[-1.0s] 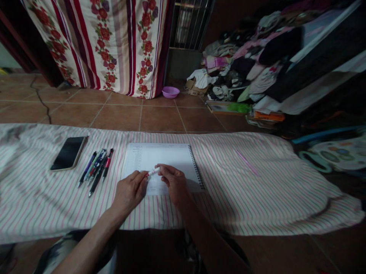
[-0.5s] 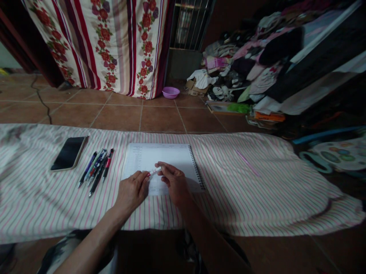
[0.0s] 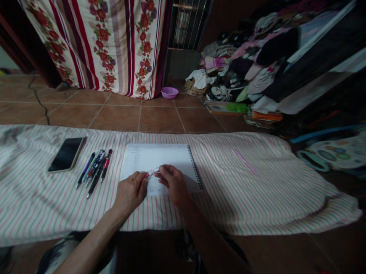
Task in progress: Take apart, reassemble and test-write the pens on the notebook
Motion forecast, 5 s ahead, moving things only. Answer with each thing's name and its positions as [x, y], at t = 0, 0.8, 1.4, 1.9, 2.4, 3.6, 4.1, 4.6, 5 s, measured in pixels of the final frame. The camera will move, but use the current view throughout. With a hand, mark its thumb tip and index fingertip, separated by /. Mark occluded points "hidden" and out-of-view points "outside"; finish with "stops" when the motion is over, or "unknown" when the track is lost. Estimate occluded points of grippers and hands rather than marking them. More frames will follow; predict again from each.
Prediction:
small white pen tip: [157, 170] [157, 170] [158, 170] [158, 169] [159, 170] [160, 169] [161, 169] [163, 167] [169, 167]
right hand: [160, 166]/[160, 168] [160, 166]/[160, 168] [162, 166]/[161, 169] [162, 167]/[163, 163] [162, 167]/[162, 168] [162, 167]/[164, 169] [164, 166]/[164, 166] [166, 166]/[166, 165] [172, 165]/[171, 165]

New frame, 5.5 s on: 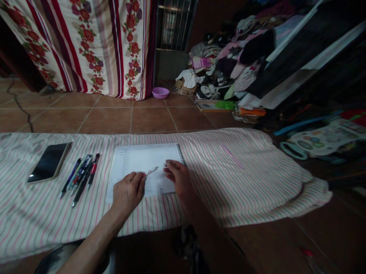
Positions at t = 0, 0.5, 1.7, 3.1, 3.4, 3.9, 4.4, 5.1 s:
right hand: [167, 162]/[167, 162] [170, 166]/[167, 164] [174, 165]/[172, 163] [184, 164]/[178, 160] [182, 163]/[177, 160] [175, 164]/[171, 162] [184, 161]/[180, 158] [173, 162]/[169, 160]

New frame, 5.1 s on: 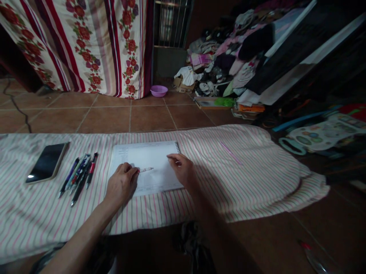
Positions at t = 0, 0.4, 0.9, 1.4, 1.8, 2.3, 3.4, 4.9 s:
white pen: [141, 170] [142, 170] [141, 170] [141, 171] [140, 170] [139, 169] [135, 167] [131, 171]
left hand: [138, 172]/[138, 171] [138, 173]/[140, 170] [137, 172]/[139, 170] [137, 173]/[139, 170] [137, 172]/[138, 169] [135, 169]/[134, 159] [136, 168]/[136, 169] [142, 169]/[141, 169]
right hand: [171, 160]/[167, 157] [156, 169]/[153, 165] [154, 171]/[152, 169] [153, 172]/[151, 170] [151, 173]/[149, 170] [148, 171]/[146, 170] [163, 159]/[158, 156] [150, 169]/[147, 169]

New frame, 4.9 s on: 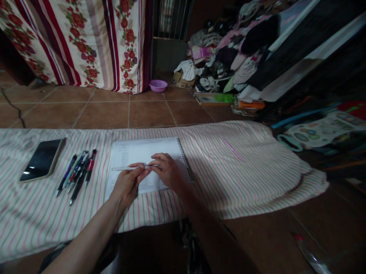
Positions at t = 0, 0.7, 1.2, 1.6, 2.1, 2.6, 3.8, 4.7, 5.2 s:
small white pen tip: [164, 169] [164, 169] [168, 169] [167, 168] [165, 162] [166, 161] [167, 165] [162, 161] [152, 162]
left hand: [143, 166]/[142, 167] [139, 166]/[137, 167] [135, 164]/[135, 163] stops
right hand: [151, 166]/[149, 166] [172, 155]/[168, 152] [168, 173]/[168, 170] [168, 169]/[166, 169] [165, 162]/[164, 162] [166, 163]/[163, 161] [168, 167]/[165, 165] [164, 162]/[161, 159] [152, 164]/[149, 158]

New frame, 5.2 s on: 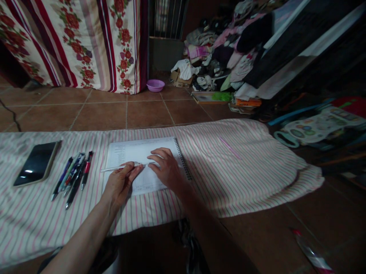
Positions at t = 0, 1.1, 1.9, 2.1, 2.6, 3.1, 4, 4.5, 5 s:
white pen: [123, 167] [124, 168] [124, 168] [125, 167] [128, 167] [129, 163] [144, 176] [136, 171] [138, 171]
left hand: [133, 164]/[132, 165] [134, 165]/[132, 166] [132, 165]/[132, 164] [132, 166]/[132, 165] [130, 164]/[135, 163] [136, 174]/[140, 158] [147, 179]/[150, 172] [143, 169]/[144, 163] [144, 170]/[145, 162]
right hand: [149, 164]/[146, 159] [147, 165]/[145, 163] [149, 164]/[147, 163] [150, 163]/[147, 162] [150, 163]/[147, 162] [151, 160]/[147, 159] [153, 166]/[149, 166] [151, 161]/[149, 160] [147, 163]/[145, 158]

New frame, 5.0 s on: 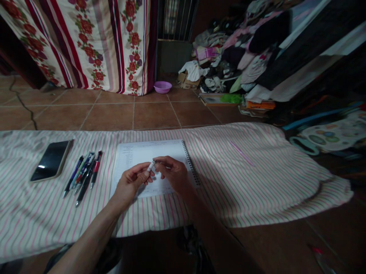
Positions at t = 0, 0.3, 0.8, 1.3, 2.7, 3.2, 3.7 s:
left hand: [152, 173]/[153, 165] [152, 172]/[153, 165] [153, 172]/[152, 169] [154, 172]/[152, 171] [152, 171]/[151, 171] stops
right hand: [155, 166]/[153, 160] [156, 164]/[153, 160] [157, 162]/[154, 161] [161, 158]/[160, 158] [159, 161]/[156, 162] [162, 158]/[160, 159] [167, 154]/[168, 156]

